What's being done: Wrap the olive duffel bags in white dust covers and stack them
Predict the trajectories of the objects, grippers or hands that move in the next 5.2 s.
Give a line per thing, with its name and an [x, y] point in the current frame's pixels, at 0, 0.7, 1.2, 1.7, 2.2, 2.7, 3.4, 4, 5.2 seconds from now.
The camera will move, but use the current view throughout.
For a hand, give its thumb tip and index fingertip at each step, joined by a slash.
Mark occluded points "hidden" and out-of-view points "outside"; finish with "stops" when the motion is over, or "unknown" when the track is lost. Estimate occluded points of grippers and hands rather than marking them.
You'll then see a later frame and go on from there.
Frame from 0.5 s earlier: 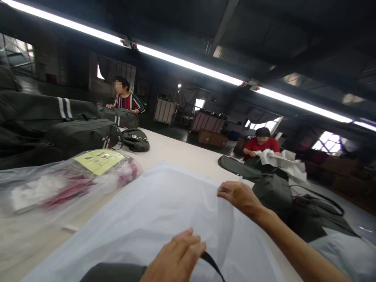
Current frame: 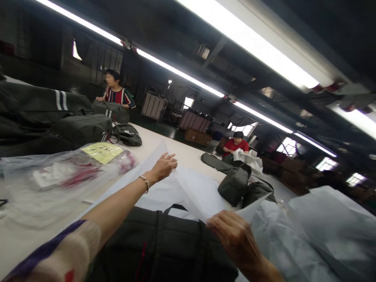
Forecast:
white dust cover sheet: [185, 196] [154, 271] [151, 273] [169, 268] [171, 275] [166, 276] [166, 277] outside outside
left hand: [171, 167]/[175, 168] outside outside [135, 267]/[145, 253] outside/[214, 257] outside/[214, 261] [191, 280]/[212, 260] [193, 279]/[212, 260] outside/[214, 261]
right hand: [212, 221]/[211, 228] outside [223, 264]/[219, 251] [190, 270]/[200, 244] outside outside outside outside unknown

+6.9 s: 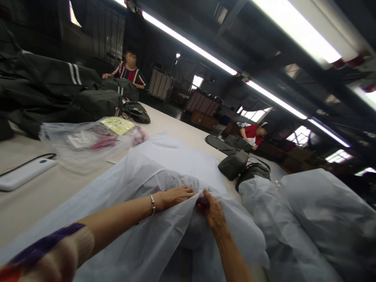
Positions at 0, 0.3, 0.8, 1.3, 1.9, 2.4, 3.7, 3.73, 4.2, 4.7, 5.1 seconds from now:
white dust cover sheet: [170, 223] [160, 224] [150, 234] [146, 223] [159, 203] [164, 200] [175, 197] [175, 197] [180, 199] [174, 202] [170, 201]
left hand: [191, 205]/[196, 205] [150, 196]/[157, 189] unknown
right hand: [204, 190]/[202, 194] [202, 190]/[201, 192] [202, 193]/[202, 192] [202, 191]/[204, 192] [200, 189]/[205, 190] [205, 185]/[203, 189] [208, 179]/[208, 174] [210, 179]/[209, 173] [190, 198]/[194, 180] stops

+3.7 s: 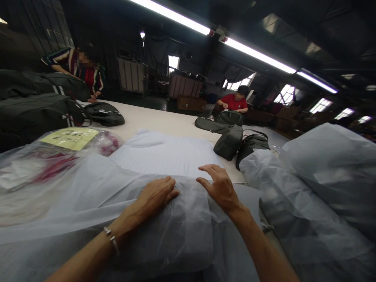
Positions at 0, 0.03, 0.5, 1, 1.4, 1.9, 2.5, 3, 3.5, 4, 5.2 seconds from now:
white dust cover sheet: [159, 219] [159, 219] [165, 223] [156, 232] [147, 235] [151, 232] [148, 233] [146, 230] [141, 225] [141, 225] [147, 224]
left hand: [176, 191]/[171, 193] [176, 191]/[171, 193] [175, 191]/[168, 189] [89, 212]/[81, 212] [23, 184]/[42, 175] [136, 245]/[149, 210] [121, 197]/[129, 192] [141, 192]/[148, 183] [192, 228]/[196, 202] [189, 215]/[195, 201] [189, 217]/[194, 194]
right hand: [199, 182]/[197, 174] [200, 182]/[197, 173] [180, 213]/[182, 186] [180, 214]/[182, 187] [181, 213]/[182, 188] [181, 214]/[182, 188] [181, 215]/[182, 188] [182, 213]/[183, 187] [241, 213]/[245, 194] [267, 254]/[257, 252] [217, 187]/[214, 183]

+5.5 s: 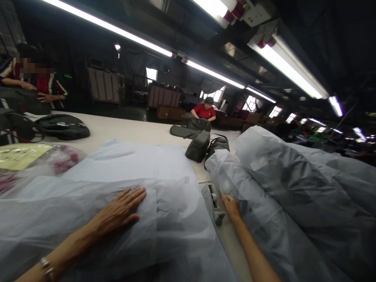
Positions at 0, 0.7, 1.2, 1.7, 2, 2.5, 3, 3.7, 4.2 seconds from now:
white dust cover sheet: [112, 223] [124, 216] [127, 218] [92, 241] [92, 239] [93, 238] [93, 230] [88, 229] [85, 232]
strip of clear tape: hidden hidden [221, 207] [200, 202] [185, 198] [158, 192] [161, 190] [153, 194] [154, 194]
right hand: [222, 195]/[221, 201] [218, 204]/[220, 208] [225, 206]/[225, 210] [226, 227]/[234, 229] [187, 195]/[191, 198] [152, 196]/[151, 190] [153, 186]/[150, 181] [146, 193]/[148, 182] [151, 181]/[151, 180]

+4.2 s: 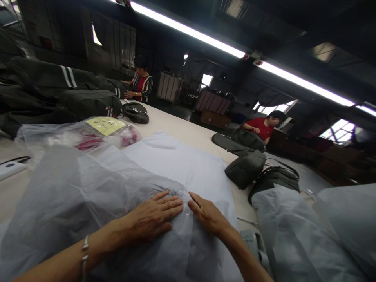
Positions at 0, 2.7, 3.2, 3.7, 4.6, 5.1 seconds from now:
white dust cover sheet: [123, 219] hidden hidden [145, 231] [114, 220] [102, 226]
strip of clear tape: [186, 204] [178, 198] stops
strip of clear tape: hidden hidden hidden hidden [126, 179] [116, 181]
right hand: [194, 195]/[191, 190] [274, 276]/[277, 270] unknown

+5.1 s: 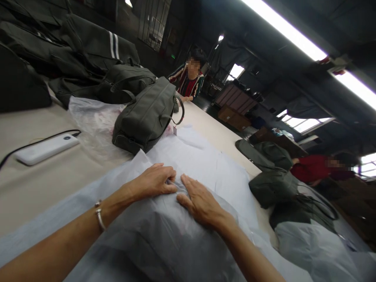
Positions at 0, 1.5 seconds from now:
white dust cover sheet: [167, 235] [215, 281]
left hand: [174, 186]/[171, 184] [227, 222]/[224, 202]
right hand: [180, 195]/[183, 176] outside/[299, 256]

